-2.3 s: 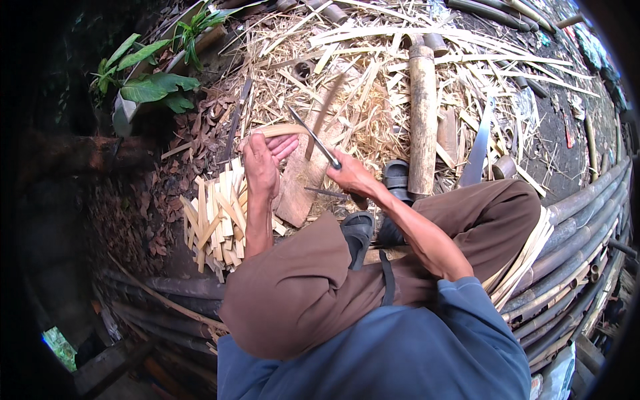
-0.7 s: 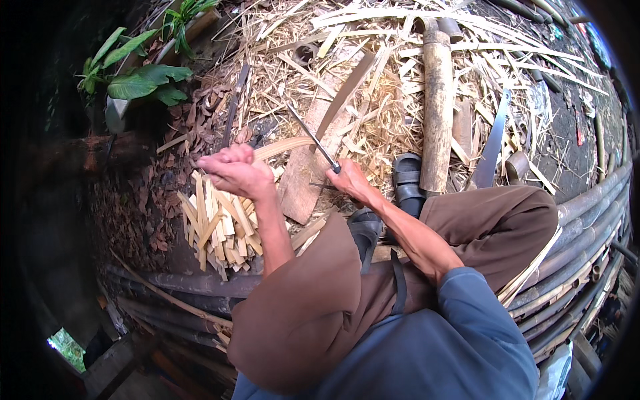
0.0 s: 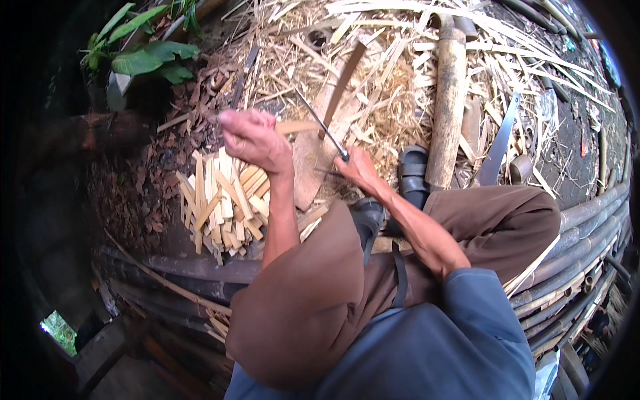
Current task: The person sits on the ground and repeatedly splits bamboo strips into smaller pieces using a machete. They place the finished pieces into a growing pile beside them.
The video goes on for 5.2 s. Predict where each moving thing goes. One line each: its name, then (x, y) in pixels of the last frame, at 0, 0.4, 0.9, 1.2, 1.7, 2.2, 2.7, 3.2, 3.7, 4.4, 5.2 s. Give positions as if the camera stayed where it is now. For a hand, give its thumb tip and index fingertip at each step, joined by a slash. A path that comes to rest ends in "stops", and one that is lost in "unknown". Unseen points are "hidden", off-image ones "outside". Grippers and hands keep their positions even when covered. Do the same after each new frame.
machete with dark blade: (326, 131) (316, 104) (331, 140) (326, 157) (335, 148) (327, 148) stops
thin bamboo strip: (288, 127) (295, 121) (275, 119) (265, 146) (263, 151) (232, 188) (289, 117) (250, 132) (285, 125) (574, 245) (538, 264)
thin bamboo sliver: (342, 84) (311, 82) (371, 77) (371, 77) (371, 77) (367, 56) (248, 68) (290, 130) (332, 149) (579, 254) (543, 271)
left hand: (218, 110)/(251, 124) (231, 86)/(259, 100) (257, 92)/(270, 88) (239, 129)/(251, 125) (221, 143)/(235, 136) (225, 161)/(237, 160) (278, 80)/(284, 83) (233, 87)/(238, 64) (212, 72)/(253, 47) (459, 139)/(461, 115) (398, 147)/(398, 128)
right hand: (337, 157)/(345, 161) (336, 144)/(337, 138) (349, 163)/(356, 161) (341, 172)/(349, 169) (348, 172)/(357, 167) (339, 99)/(345, 103) (336, 169)/(330, 160) (345, 164)/(344, 171) (345, 174)/(344, 155) (540, 272)/(537, 272) (511, 280)/(518, 279)

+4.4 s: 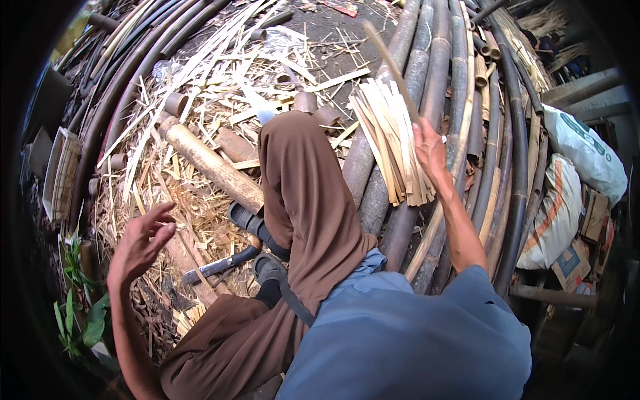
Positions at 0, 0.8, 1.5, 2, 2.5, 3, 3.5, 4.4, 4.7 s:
thin bamboo strip: (394, 75) (411, 124) (409, 117) (409, 117) hidden hidden hidden hidden hidden
thin bamboo sliver: (394, 75) (411, 124) hidden hidden hidden hidden hidden hidden hidden
narrow pale bamboo strip: hidden hidden hidden (386, 112) (169, 179) (165, 195) (169, 231) (167, 235) (403, 114)
left hand: (171, 226)/(171, 204) (195, 246)/(192, 232) (192, 247)/(190, 231) (194, 235)/(192, 221) (132, 202)/(107, 167) (138, 218)/(122, 190) (113, 222)/(116, 216) (100, 219)/(109, 212) (150, 230)/(156, 223)
right hand: (412, 128)/(414, 130) (419, 160)/(424, 149) (423, 168)/(420, 151) (411, 164)/(406, 170) (215, 181)/(217, 181) (203, 199)/(204, 200) (204, 233)/(203, 233) (220, 240)/(217, 240) (406, 132)/(405, 118)

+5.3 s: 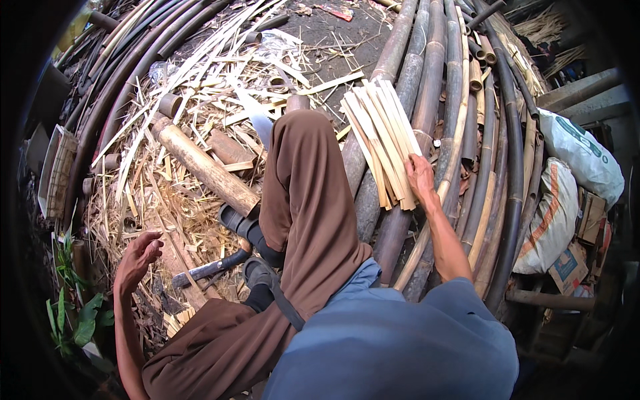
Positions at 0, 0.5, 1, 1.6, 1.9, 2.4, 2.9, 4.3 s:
machete with dark blade: (212, 268) (212, 268) (212, 268) (212, 268) (212, 268) (210, 270) (198, 270) (132, 300)
wide flat bamboo strip: hidden (403, 126) (395, 99) (135, 240) (138, 252) (71, 296) (97, 308) (164, 279)
left hand: (157, 241)/(159, 237) (159, 243)/(160, 238) (160, 240)/(162, 237) (77, 224)/(82, 220) (86, 245)/(90, 242) (72, 292)/(58, 280) (109, 322)/(115, 313) (156, 284)/(171, 277)
right hand: (409, 161)/(411, 156) (403, 157)/(407, 156) (412, 140)/(407, 141) (168, 209)/(172, 259) (170, 225)/(188, 263) (238, 269)/(225, 254) (220, 267)/(218, 254) (152, 284)/(179, 296)

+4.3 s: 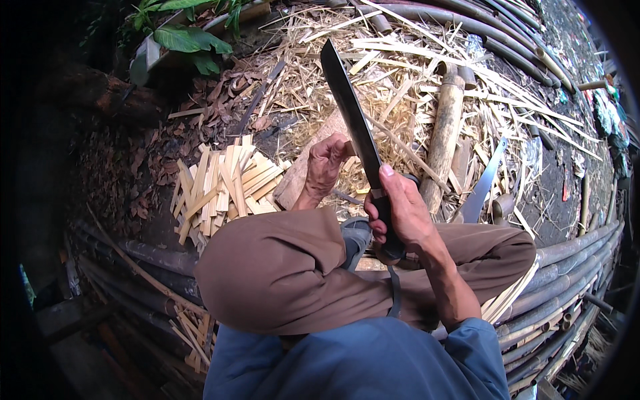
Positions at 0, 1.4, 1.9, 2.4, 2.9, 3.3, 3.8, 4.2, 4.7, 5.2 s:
machete with dark blade: (360, 135) (354, 113) (353, 103) (345, 114) (336, 118) (345, 114) (352, 102) (352, 104) (399, 105) (337, 142)
wide flat bamboo strip: (350, 148) (351, 136) (353, 135) (339, 141) (349, 130) (353, 117) (355, 112) (358, 112) (343, 127) (349, 104)
left hand: (344, 141)/(352, 155) (346, 138)/(359, 149) (343, 136)/(355, 145) (302, 124)/(329, 133) (337, 121)/(328, 143) (333, 107)/(342, 120) (326, 112)/(331, 98) (327, 102)/(323, 91) (299, 104)/(298, 95) (361, 98)/(346, 78)
right hand: (389, 161)/(376, 195) (378, 173)/(371, 143) (379, 173)/(369, 144) (365, 160)/(366, 138) (351, 158)/(359, 142) (356, 164)/(365, 122) (354, 143)/(349, 111) (359, 144)/(352, 116) (388, 126)/(388, 107) (339, 166)/(348, 138)

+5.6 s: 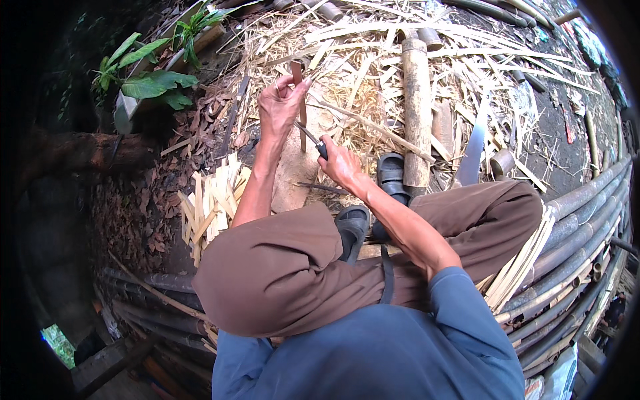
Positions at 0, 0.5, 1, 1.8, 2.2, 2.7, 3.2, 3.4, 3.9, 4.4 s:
machete with dark blade: (309, 135) (295, 157) (304, 155) (305, 163) (314, 164) (354, 177) stops
wide flat bamboo strip: (301, 104) (258, 145) (269, 150) (269, 149) (270, 144) (245, 138) (350, 91) (576, 182) (527, 257) (527, 264)
left hand: (308, 79)/(305, 80) (265, 126)/(262, 123) (271, 133)/(264, 131) (251, 137)/(254, 147) (250, 126)/(254, 134) (186, 110)/(198, 124) (255, 8)/(311, 4) (387, 70)/(388, 65) (358, 156)/(361, 140) (332, 151)/(339, 137)
right hand: (322, 160)/(326, 145) (304, 183)/(309, 176) (320, 185)/(322, 171) (312, 187)/(317, 178) (332, 188)/(335, 179) (315, 132)/(317, 119) (405, 175)/(405, 180) (557, 244)/(547, 237) (522, 280)/(528, 280) (505, 269)/(509, 270)

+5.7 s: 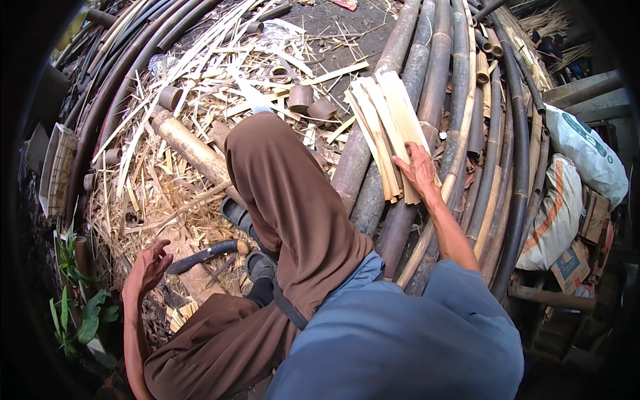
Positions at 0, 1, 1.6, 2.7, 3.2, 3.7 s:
flat bamboo strip: hidden (408, 119) (408, 116) (215, 117) (130, 222) (140, 264)
left hand: (169, 257)/(166, 243) (168, 255)/(164, 241) (167, 255)/(164, 241) (140, 223)/(144, 183) (99, 235)/(78, 207) (100, 278)/(107, 275)
right hand: (399, 157)/(407, 145) (413, 147)/(416, 144) (410, 149)/(414, 143) (310, 148)/(310, 148) (176, 220)/(192, 230) (159, 233)/(163, 250)

